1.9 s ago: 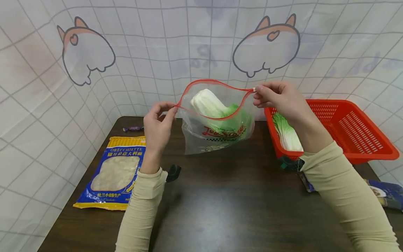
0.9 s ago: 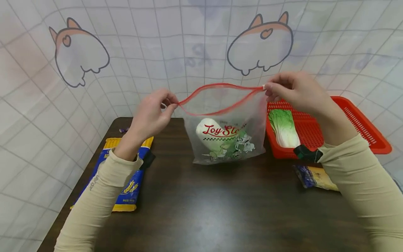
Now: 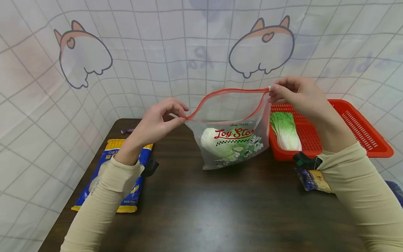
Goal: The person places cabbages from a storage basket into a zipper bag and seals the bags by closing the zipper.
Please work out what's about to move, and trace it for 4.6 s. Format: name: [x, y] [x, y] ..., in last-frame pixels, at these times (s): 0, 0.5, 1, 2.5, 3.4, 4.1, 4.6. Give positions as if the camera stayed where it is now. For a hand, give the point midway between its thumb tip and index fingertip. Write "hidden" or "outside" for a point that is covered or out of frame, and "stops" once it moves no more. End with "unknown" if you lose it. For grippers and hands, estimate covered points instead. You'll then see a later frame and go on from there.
clear Toy Story zipper bag with red seal: [231, 130] [226, 136] [224, 136] [230, 136] [222, 127] [228, 133] [228, 132]
green and white napa cabbage: [225, 144] [223, 148] [222, 149] [227, 150] [214, 126] [218, 130] [219, 129]
left hand: [185, 120] [194, 117] [210, 116] [208, 114] [209, 115] [213, 125] [211, 126]
right hand: [267, 92] [257, 94] [251, 93] [253, 127] [240, 130] [248, 137] [249, 141]

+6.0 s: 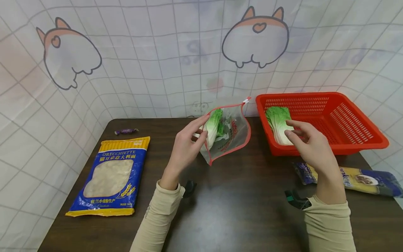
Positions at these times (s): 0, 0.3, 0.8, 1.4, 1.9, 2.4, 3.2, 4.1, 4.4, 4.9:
green and white napa cabbage: [280, 125] [280, 125] [280, 125] [280, 125] [280, 125] [285, 126] [295, 121] [290, 114] [287, 114] [285, 109]
right hand: [282, 127] [285, 125] [284, 117] [280, 126] [280, 132] [280, 129] [291, 120] [288, 112] [289, 110] [289, 108]

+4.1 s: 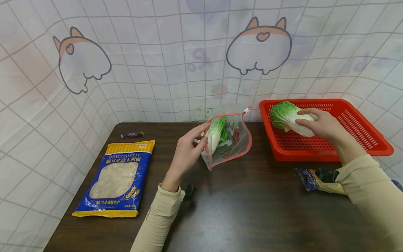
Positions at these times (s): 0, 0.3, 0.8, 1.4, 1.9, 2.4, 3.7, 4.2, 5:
green and white napa cabbage: [217, 134] [217, 134] [217, 134] [217, 134] [217, 134] [217, 134] hidden hidden [214, 144]
green and white napa cabbage: [293, 119] [289, 119] [288, 115] [282, 102] [265, 109] [254, 128] [243, 140] [239, 139] [239, 128]
right hand: [291, 118] [292, 116] [292, 113] [292, 109] [284, 124] [276, 142] [258, 143] [248, 143] [246, 131]

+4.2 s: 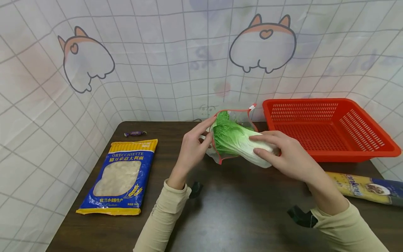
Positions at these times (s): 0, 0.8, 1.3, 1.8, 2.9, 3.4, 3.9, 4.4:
green and white napa cabbage: [242, 139] [242, 128] [244, 125] [242, 128] [244, 125] [241, 125] stops
left hand: [213, 125] [217, 120] [220, 116] [220, 116] [221, 117] stops
right hand: [251, 143] [249, 131] [251, 127] [247, 132] [252, 130] [248, 128] [246, 130] [246, 126]

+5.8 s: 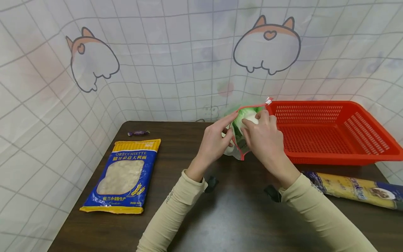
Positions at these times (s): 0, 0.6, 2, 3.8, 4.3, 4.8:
clear Toy Story zipper bag with red seal: [239, 132] [234, 131] [234, 137] [226, 134] [228, 130] [232, 141]
green and white napa cabbage: hidden hidden [217, 148] [213, 150] [217, 141] [220, 155]
green and white napa cabbage: [246, 121] [239, 122] [234, 132] [224, 130] [231, 128] [233, 138]
left hand: [233, 121] [231, 122] [220, 118] [188, 106] [183, 112] [186, 113]
right hand: [241, 126] [238, 125] [250, 121] [267, 101] [279, 114] [283, 115]

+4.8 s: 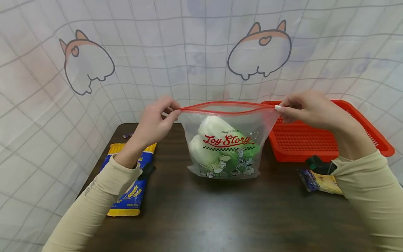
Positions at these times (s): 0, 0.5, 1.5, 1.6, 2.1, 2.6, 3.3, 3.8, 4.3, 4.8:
left hand: [181, 114] [184, 114] [187, 112] [187, 112] [185, 111] [223, 99] [246, 111] [254, 112] [260, 116] [258, 118]
right hand: [275, 115] [274, 114] [275, 115] [274, 114] [274, 113] [269, 112] [266, 112] [265, 115] [264, 117] [265, 120]

